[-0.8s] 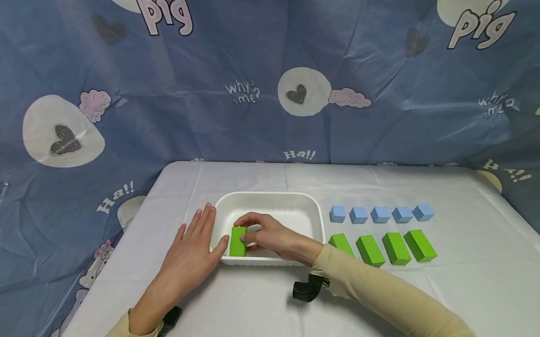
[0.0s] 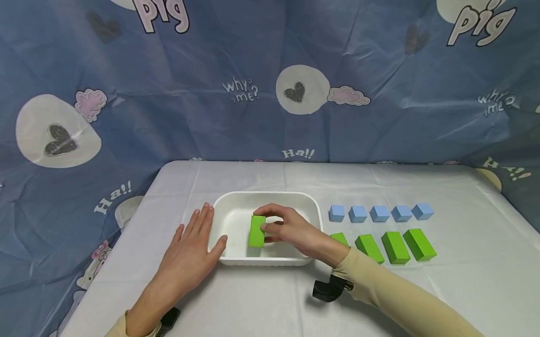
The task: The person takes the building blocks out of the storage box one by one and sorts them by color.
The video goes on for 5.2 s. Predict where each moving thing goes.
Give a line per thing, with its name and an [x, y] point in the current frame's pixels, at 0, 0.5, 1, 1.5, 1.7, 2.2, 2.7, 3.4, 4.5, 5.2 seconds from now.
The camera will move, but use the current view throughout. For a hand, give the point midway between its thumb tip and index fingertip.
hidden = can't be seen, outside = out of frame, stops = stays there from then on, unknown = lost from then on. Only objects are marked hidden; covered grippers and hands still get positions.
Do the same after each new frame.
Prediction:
green rectangular block: [257, 231] [270, 224] [294, 212] [323, 203] [335, 201] [363, 198] [391, 196] [424, 204] [444, 238] [444, 239]
right hand: [251, 221] [265, 213] [290, 201] [320, 192] [332, 190] [361, 186] [391, 186] [425, 197] [438, 224] [438, 224]

